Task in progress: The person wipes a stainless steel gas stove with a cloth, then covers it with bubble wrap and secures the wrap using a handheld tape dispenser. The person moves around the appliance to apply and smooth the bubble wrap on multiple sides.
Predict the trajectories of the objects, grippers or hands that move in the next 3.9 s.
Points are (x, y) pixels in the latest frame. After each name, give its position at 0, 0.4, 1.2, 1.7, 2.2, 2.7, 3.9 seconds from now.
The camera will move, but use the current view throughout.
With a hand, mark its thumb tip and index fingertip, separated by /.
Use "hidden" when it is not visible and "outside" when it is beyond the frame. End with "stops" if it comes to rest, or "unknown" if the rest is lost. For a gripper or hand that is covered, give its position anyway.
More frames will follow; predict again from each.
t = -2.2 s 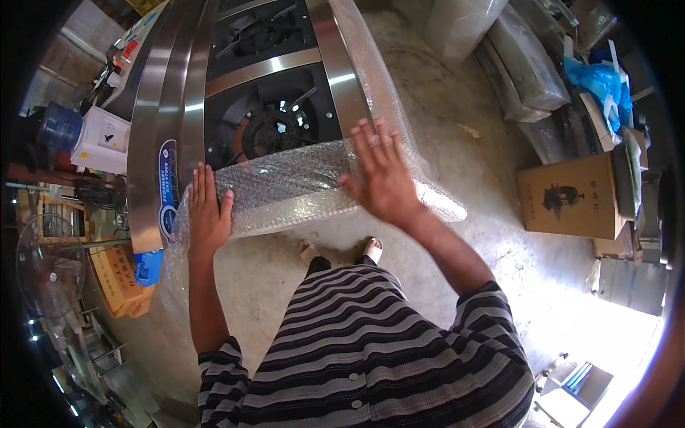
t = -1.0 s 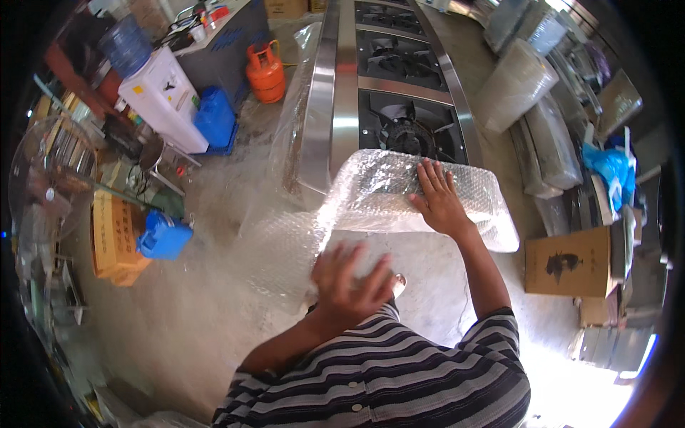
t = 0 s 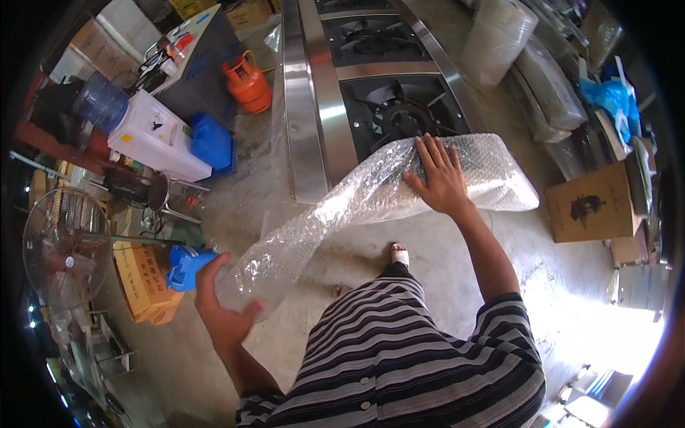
clear bubble wrap sheet: (375, 187) (372, 189) (382, 188) (386, 188) (396, 180) (401, 176) (356, 214)
left hand: (254, 277)/(230, 258) (203, 276)/(198, 272) (238, 103)/(242, 106) (184, 244)/(176, 245) (402, 221)/(377, 180) (374, 173)/(344, 151) (225, 243)/(226, 250)
right hand: (407, 175)/(422, 138) (407, 176)/(422, 139) (410, 174)/(424, 138) (408, 168)/(423, 136) (410, 161)/(421, 133) (425, 174)/(425, 149) (377, 201)/(379, 189)

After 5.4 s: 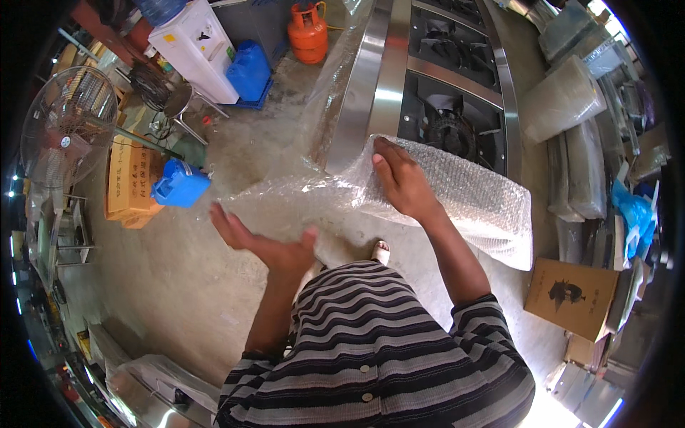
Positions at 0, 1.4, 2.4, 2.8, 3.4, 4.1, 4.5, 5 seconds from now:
clear bubble wrap sheet: (369, 187) (364, 187) (360, 189) (361, 189) (341, 218) (349, 204) (362, 202) (388, 192)
left hand: (313, 222)/(234, 210) (268, 186)/(245, 172) (248, 196)/(243, 188) (285, 226)/(222, 196) (188, 191)/(200, 192) (305, 177)/(280, 151) (308, 158)/(274, 145) (305, 159)/(271, 139)
right hand: (378, 159)/(378, 144) (375, 158)/(374, 140) (371, 157)/(372, 139) (373, 158)/(371, 141) (358, 227)/(374, 220) (341, 181)/(364, 168) (364, 185)/(384, 145) (404, 162)/(427, 150)

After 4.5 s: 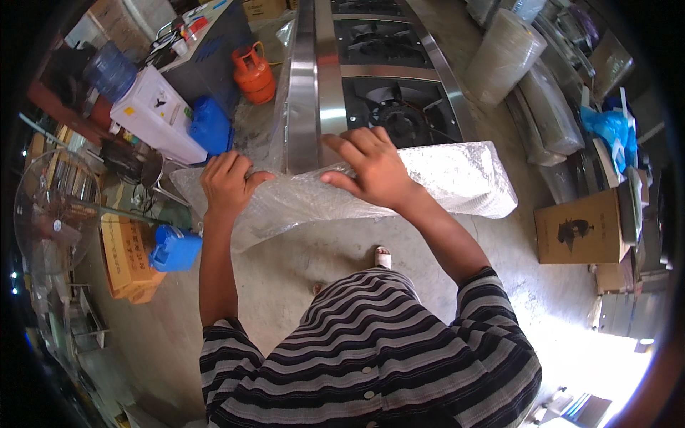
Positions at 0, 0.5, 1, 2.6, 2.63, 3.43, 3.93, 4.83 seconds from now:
clear bubble wrap sheet: (332, 198) (346, 186) (371, 192) (365, 203) (366, 201) (357, 195) (365, 197) (384, 188)
left hand: (276, 175)/(245, 173) (273, 177)/(242, 169) (270, 173)/(239, 167) (253, 186)/(222, 179) (254, 185)/(223, 178) (264, 187)/(232, 166) (265, 113)/(272, 108) (280, 78)/(275, 55)
right hand: (328, 182)/(333, 142) (360, 154)/(377, 138) (498, 141)/(491, 130) (469, 152)/(473, 147) (464, 156)/(470, 150) (447, 141)/(460, 127) (453, 141)/(463, 130) (456, 134)/(464, 129)

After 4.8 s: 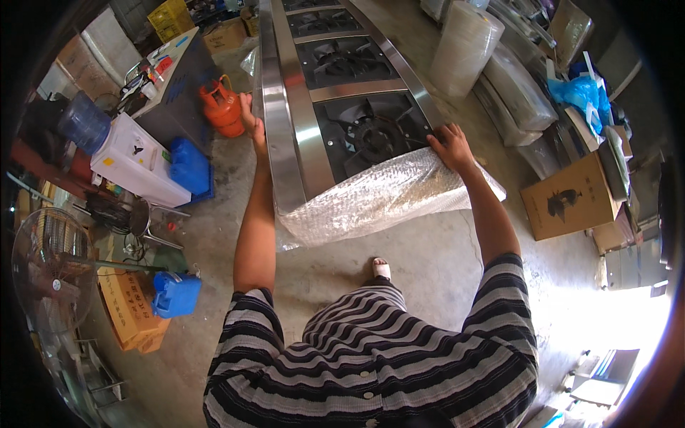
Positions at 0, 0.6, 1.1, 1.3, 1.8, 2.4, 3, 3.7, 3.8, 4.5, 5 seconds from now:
clear bubble wrap sheet: (369, 201) (341, 211) (308, 237) (308, 237) (308, 237) (308, 237) (308, 237) (308, 237) (308, 237) (308, 237) (290, 250)
red tape dispenser: (163, 64) (163, 64) (163, 64) (163, 64) (163, 64) (163, 64) (146, 138) (151, 268) (155, 288) (408, 375) (457, 128)
left hand: (252, 115)/(243, 92) (193, 220)/(173, 199) (199, 225)/(190, 175) (178, 178)/(184, 166) (179, 158)/(184, 161) (155, 156)/(157, 163) (187, 154)/(193, 162) (212, 282)/(226, 288) (226, 292)/(241, 296) (339, 299)/(345, 287) (318, 269)/(300, 267)
right hand: (430, 137)/(437, 131) (441, 133)/(449, 123) (436, 280)/(439, 281) (356, 266)/(357, 272) (267, 163)/(266, 172) (167, 68)/(167, 63) (157, 110)/(151, 110) (175, 263)/(176, 266) (171, 295)/(172, 297) (399, 377)/(398, 379) (463, 149)/(471, 146)

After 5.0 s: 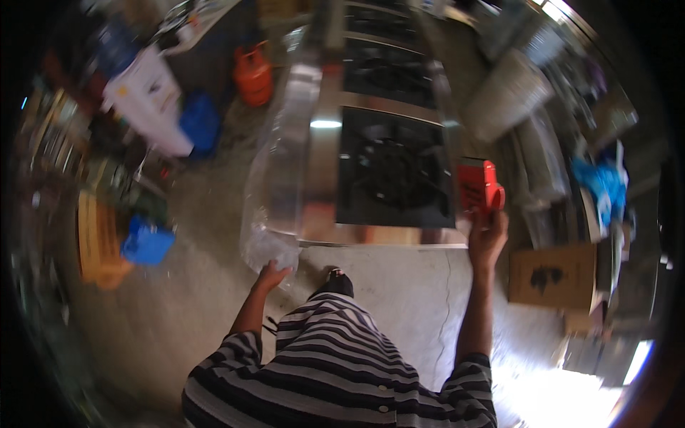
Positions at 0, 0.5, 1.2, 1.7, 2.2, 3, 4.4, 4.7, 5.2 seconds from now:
clear bubble wrap sheet: (270, 241) (277, 222) (312, 279) (326, 294) (325, 296) (336, 307) (355, 315) (372, 248) (374, 238)
red tape dispenser: (479, 188) (433, 107) stops
left hand: (291, 270)/(274, 261) (263, 248)/(254, 247) (238, 302)/(235, 295) (225, 336)/(223, 342) (220, 335)/(225, 340) (203, 338)/(206, 347) (160, 307)/(159, 302) (108, 242)/(115, 233) (301, 315)/(253, 329)
right hand: (477, 210)/(485, 210) (445, 116)/(452, 109) (545, 210)/(542, 208) (401, 316)/(392, 324) (386, 330)/(378, 330) (414, 345)/(400, 344) (485, 327)/(476, 340) (520, 245)/(513, 253) (503, 197)/(495, 211)

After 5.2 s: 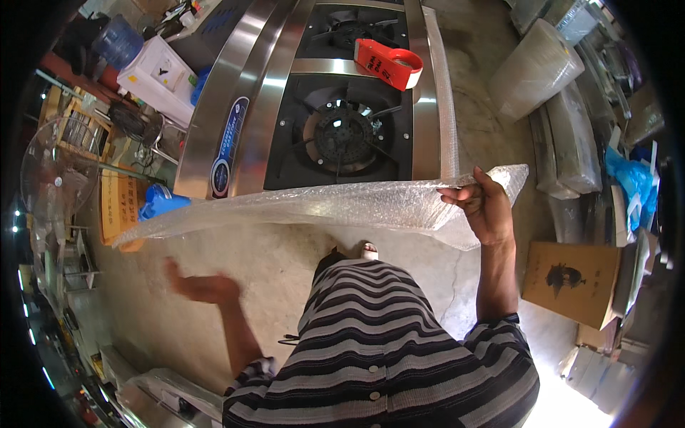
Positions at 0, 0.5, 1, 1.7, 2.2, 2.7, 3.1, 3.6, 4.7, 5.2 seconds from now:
clear bubble wrap sheet: (326, 205) (350, 185) (354, 183) (366, 191) (336, 194) (324, 193) (315, 193) (303, 192) (297, 186) (302, 184)
red tape dispenser: (387, 64) (387, 64) (387, 64) (387, 64) (387, 64) (376, 59) (384, 57) (435, 205) (426, 171) (433, 143)
left hand: (214, 268)/(170, 270) (321, 149)/(295, 151) (321, 147)/(294, 149) (368, 182)/(320, 174) (380, 161)/(323, 154) unknown
right hand: (481, 170)/(463, 186) (463, 161)/(446, 170) (404, 167)/(408, 155) (387, 162)/(388, 153) (390, 151)/(391, 139) (377, 68)/(390, 59) (399, 70)/(396, 62) (452, 202)/(439, 183) (438, 175)/(439, 141) (437, 152)/(439, 118)

